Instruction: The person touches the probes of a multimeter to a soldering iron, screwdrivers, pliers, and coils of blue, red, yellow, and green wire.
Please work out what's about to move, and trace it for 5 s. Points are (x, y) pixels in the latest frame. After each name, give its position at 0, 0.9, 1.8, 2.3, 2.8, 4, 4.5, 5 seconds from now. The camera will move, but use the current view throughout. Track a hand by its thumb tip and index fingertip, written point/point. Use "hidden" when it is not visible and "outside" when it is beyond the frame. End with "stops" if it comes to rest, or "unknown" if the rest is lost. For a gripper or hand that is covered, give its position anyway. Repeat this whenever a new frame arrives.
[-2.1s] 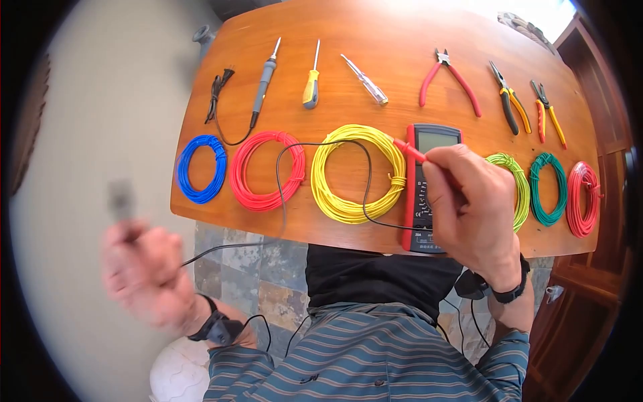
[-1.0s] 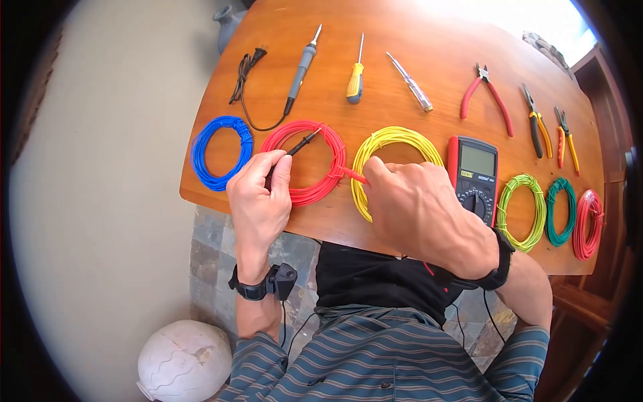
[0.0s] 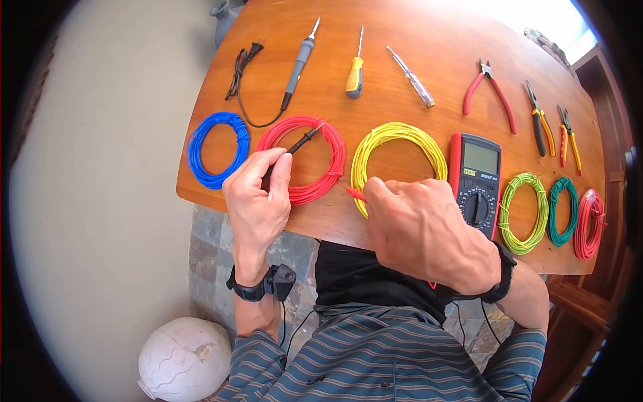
black multimeter probe: (292, 149) (286, 144) (200, 137) (203, 141) (204, 136) (308, 30) (337, 39) (367, 48)
red multimeter probe: (358, 195) (356, 196) (231, 126) (233, 127) (246, 92) (354, 16) (378, 36) (418, 52)
left hand: (287, 158)/(284, 153) (280, 151)/(277, 149) (198, 144)/(201, 146) (200, 147)/(202, 147) (197, 143)/(199, 140) (298, 32)/(301, 31) (324, 38)/(328, 35) (353, 48)/(357, 44)
right hand: (380, 217)/(381, 204) (380, 221)/(382, 207) (256, 149)/(260, 134) (253, 144)/(257, 134) (265, 105)/(271, 99) (366, 21)/(368, 24) (397, 36)/(400, 39) (434, 51)/(435, 54)

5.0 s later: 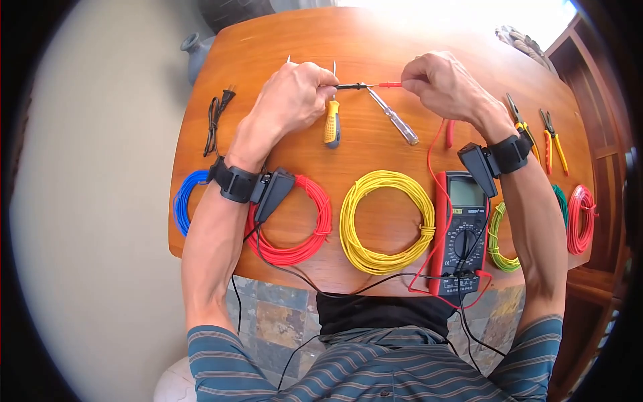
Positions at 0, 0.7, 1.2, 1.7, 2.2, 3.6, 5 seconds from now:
black multimeter probe: (343, 86) (344, 76) (404, 71) (455, 91) (488, 81) (548, 220) (549, 128)
red multimeter probe: (396, 85) (373, 117) (452, 63) (479, 104) (527, 107) hidden (561, 140)
clear-handled tester screwdriver: (394, 117) (384, 91) (397, 115) stops
left hand: (328, 89)/(331, 83) (334, 81)/(334, 76) (391, 78)/(391, 72) (448, 92)/(441, 90) (482, 85)/(470, 83) (526, 250)/(542, 224) (544, 125)/(536, 123)
right hand: (412, 82)/(414, 84) (393, 127)/(393, 114) (460, 70)/(463, 74) (487, 108)/(491, 114) (533, 118)/(529, 139) unknown

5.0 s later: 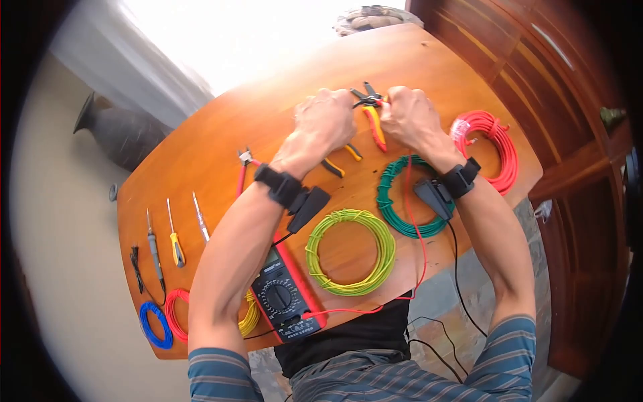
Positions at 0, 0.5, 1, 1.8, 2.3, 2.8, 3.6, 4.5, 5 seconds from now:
black multimeter probe: (358, 104) (441, 119) (468, 138) (470, 142) (379, 146) (370, 193) (371, 192) (294, 242) (291, 242)
red multimeter probe: (384, 100) (503, 113) (512, 135) (512, 137) (466, 168) (430, 179) (427, 175) (352, 224) (350, 226)
left hand: (345, 109)/(340, 113) (429, 121)/(425, 115) (461, 144)/(455, 140) (461, 145)/(455, 142) (366, 157)/(359, 157) (359, 202)/(352, 202) (357, 201)/(354, 193) (282, 254)/(281, 242) (279, 253)/(277, 244)
right hand: (386, 104)/(393, 109) (502, 120)/(499, 125) (513, 141)/(512, 149) (514, 143)/(513, 152) (470, 170)/(469, 173) (432, 183)/(436, 185) (431, 181)/(433, 182) (362, 232)/(365, 229) (359, 233)/(364, 232)

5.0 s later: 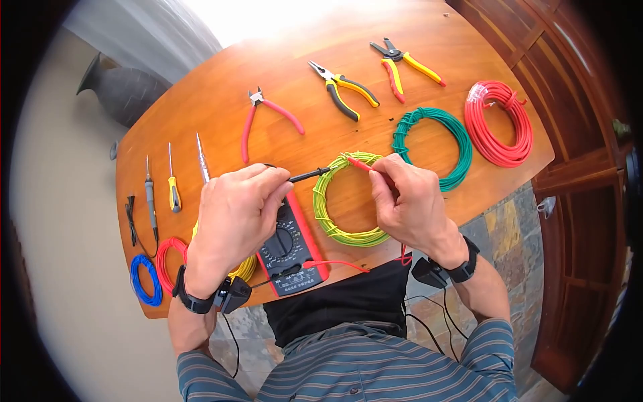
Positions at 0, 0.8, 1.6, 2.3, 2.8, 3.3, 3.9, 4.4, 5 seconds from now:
black multimeter probe: (299, 178) hidden (184, 259) (184, 262) (166, 269) hidden (189, 298) stops
red multimeter probe: (364, 167) (286, 222) (236, 244) (237, 245) (238, 245) (177, 223) (183, 257) (183, 256) (168, 241)
right hand: (373, 176)/(378, 175) (302, 230)/(302, 228) (258, 254)/(254, 248) (254, 253)/(255, 252) (252, 251)/(251, 251) (187, 241)/(184, 234) (193, 258)/(193, 256) (199, 263)/(194, 253) (177, 242)/(181, 239)

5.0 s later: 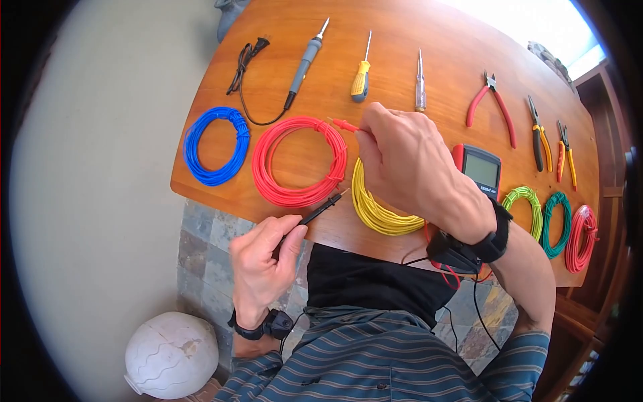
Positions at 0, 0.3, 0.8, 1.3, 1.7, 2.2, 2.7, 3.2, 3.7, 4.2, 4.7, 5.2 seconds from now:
black multimeter probe: (311, 216) (311, 217) (308, 219) (187, 164) (201, 140) (201, 142) (199, 141) (263, 37) (290, 33) (336, 44) (364, 41) (392, 48)
red multimeter probe: (351, 127) (339, 131) (336, 129) (289, 107) (237, 123) (234, 122) (253, 87) (358, 26) (336, 29) (384, 39) (422, 41) (433, 60)
left hand: (301, 229)/(297, 221) (299, 230)/(296, 222) (297, 234)/(293, 224) (183, 181)/(186, 178) (194, 149)/(197, 152) (198, 151)/(199, 152) (193, 154)/(194, 154) (243, 36)/(248, 37) (278, 34)/(281, 34) (320, 40)/(324, 41) (350, 39)/(351, 38) (380, 45)/(379, 45)
right hand: (367, 137)/(377, 139) (351, 139)/(364, 142) (347, 136)/(360, 141) (306, 117)/(317, 119) (256, 132)/(263, 128) (251, 134)/(257, 127) (270, 96)/(283, 97) (371, 24)/(370, 30) (349, 34)/(349, 37) (402, 39)/(398, 44) (435, 43)/(435, 48) (451, 63)/(443, 67)

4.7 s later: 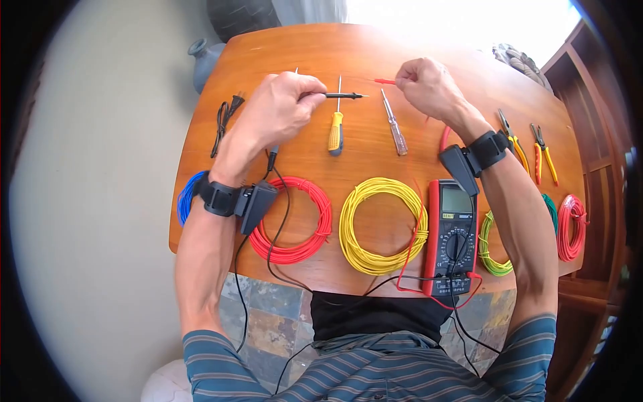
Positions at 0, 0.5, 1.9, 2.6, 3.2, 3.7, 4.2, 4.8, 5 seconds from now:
black multimeter probe: (334, 95) (361, 96) (454, 110) (510, 123) (516, 130) (547, 135) (542, 139) (580, 209) (577, 215)
red multimeter probe: (389, 81) (401, 98) (481, 117) (526, 140) (539, 146) (553, 148) (562, 160) (594, 227) (586, 229)
left hand: (320, 97)/(321, 92) (349, 95)/(349, 93) (447, 112)/(442, 111) (504, 125)/(495, 119) (512, 130)/(503, 127) (545, 135)/(536, 129) (540, 140)/(532, 135) (577, 207)/(571, 204) (575, 213)/(570, 208)
right hand: (401, 83)/(402, 86) (419, 99)/(412, 103) (487, 120)/(483, 123) (532, 146)/(526, 149) (543, 154)/(538, 159) (556, 151)/(552, 157) (564, 167)/(559, 173) (593, 233)/(589, 233) (587, 232)/(582, 235)

